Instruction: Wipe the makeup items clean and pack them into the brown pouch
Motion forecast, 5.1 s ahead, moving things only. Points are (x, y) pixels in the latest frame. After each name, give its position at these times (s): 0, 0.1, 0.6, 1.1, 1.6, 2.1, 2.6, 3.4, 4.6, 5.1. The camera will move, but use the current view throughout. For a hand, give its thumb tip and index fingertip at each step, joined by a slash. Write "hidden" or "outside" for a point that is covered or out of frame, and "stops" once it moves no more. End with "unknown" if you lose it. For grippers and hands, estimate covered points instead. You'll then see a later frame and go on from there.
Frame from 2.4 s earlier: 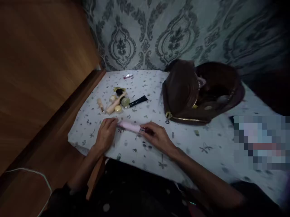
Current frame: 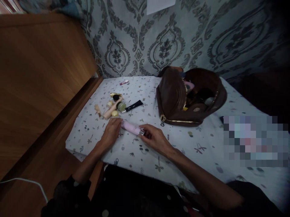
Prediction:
pale pink cosmetic tube: (132, 128) (135, 129) (132, 126) (131, 124) (131, 117) (131, 121) (132, 118) (197, 113) (191, 72) (198, 71)
crumpled white wipe: (122, 124) (132, 128) (120, 118) (127, 124) (136, 130) (131, 118) (139, 122) (148, 118) (192, 94) (190, 93)
left hand: (122, 123)/(124, 121) (130, 132)/(134, 126) (121, 120)/(123, 114) unknown
right hand: (140, 134)/(138, 129) (140, 133)/(138, 130) (139, 130)/(138, 130) (138, 132)/(138, 130) (142, 130)/(139, 126) (141, 132)/(137, 130) (142, 131)/(143, 129) (279, 96)/(246, 107) (194, 71)/(188, 73) (203, 73)/(197, 70)

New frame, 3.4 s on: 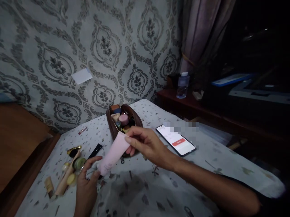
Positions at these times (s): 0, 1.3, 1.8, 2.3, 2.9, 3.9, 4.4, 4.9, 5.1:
pale pink cosmetic tube: (113, 154) (114, 115) (116, 115) (116, 116) (118, 116) hidden hidden hidden (118, 116)
crumpled white wipe: (92, 174) (119, 130) (118, 130) (115, 130) (116, 130) hidden hidden (95, 138) (83, 162)
left hand: (97, 165)/(98, 159) (122, 129)/(123, 121) (123, 128)/(122, 120) (119, 128)/(119, 121) (121, 126)/(119, 119) (117, 120)/(116, 119) (119, 120)/(119, 118) (99, 124)/(99, 125) (87, 147)/(87, 150)
right hand: (124, 137)/(126, 143) (116, 113)/(115, 114) (120, 114)/(117, 112) (117, 112)/(115, 112) (120, 112)/(115, 110) stops

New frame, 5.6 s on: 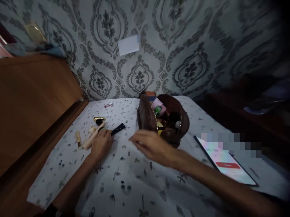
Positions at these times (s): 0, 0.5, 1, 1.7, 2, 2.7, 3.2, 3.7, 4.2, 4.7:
slim black cosmetic tube: (116, 130) (122, 142) (107, 152) (121, 151) (122, 150) (116, 155) (115, 161) (119, 163) (116, 165) (115, 164)
crumpled white wipe: (114, 141) (115, 146) (126, 147) (108, 155) (106, 159) (102, 162) (124, 165) (112, 160) (109, 161) (104, 161)
left hand: (112, 136)/(112, 133) (115, 146)/(119, 141) (126, 150)/(127, 143) (107, 157)/(110, 152) (108, 161)/(112, 157) (98, 159)/(100, 162) (120, 167)/(126, 160) (110, 163)/(114, 157) (108, 159)/(113, 153) (101, 160)/(105, 159)
right hand: (134, 140)/(128, 143) (124, 147)/(126, 144) (121, 152)/(125, 156) (122, 148)/(125, 154) (118, 152)/(118, 149) (120, 162)/(119, 158) (128, 168)/(128, 169) (127, 169)/(128, 168) (127, 170)/(127, 171) (126, 170)/(126, 169)

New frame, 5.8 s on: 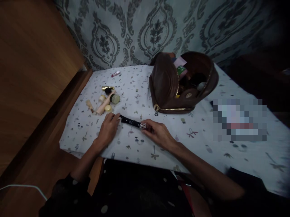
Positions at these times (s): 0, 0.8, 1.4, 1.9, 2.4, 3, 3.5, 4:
slim black cosmetic tube: (132, 122) (132, 119) (149, 112) (148, 120) (160, 115) outside (191, 49) (187, 47)
crumpled white wipe: (119, 120) (118, 114) (135, 118) (142, 125) (144, 122) (150, 108) (148, 113) hidden
left hand: (119, 119)/(122, 114) (117, 115)/(120, 109) (141, 113)/(144, 115) (151, 126)/(149, 127) (154, 125)/(156, 120) (162, 108)/(153, 108) (154, 113)/(151, 112) unknown
right hand: (142, 129)/(141, 125) (144, 124)/(144, 125) (137, 124)/(142, 132) (147, 129)/(145, 130) (164, 116)/(157, 107) outside (188, 51)/(190, 44) (188, 50)/(188, 53)

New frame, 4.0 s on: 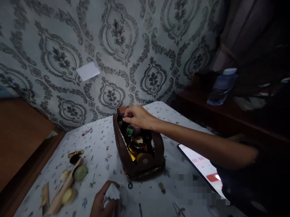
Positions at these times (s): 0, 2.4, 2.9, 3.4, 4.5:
right hand: (124, 118)/(125, 120) (124, 140)/(121, 138) (118, 139)/(118, 138) unknown

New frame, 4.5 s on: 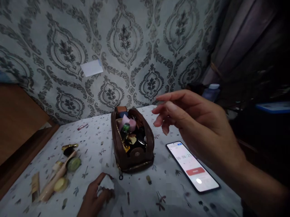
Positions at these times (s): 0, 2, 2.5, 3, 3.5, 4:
crumpled white wipe: (106, 184) hidden hidden hidden (100, 189) (50, 183)
right hand: (162, 104)/(155, 102) (126, 114)/(122, 114) (123, 118)/(120, 117) (122, 115)/(121, 118) (121, 116)/(121, 118) (81, 162)/(84, 162)

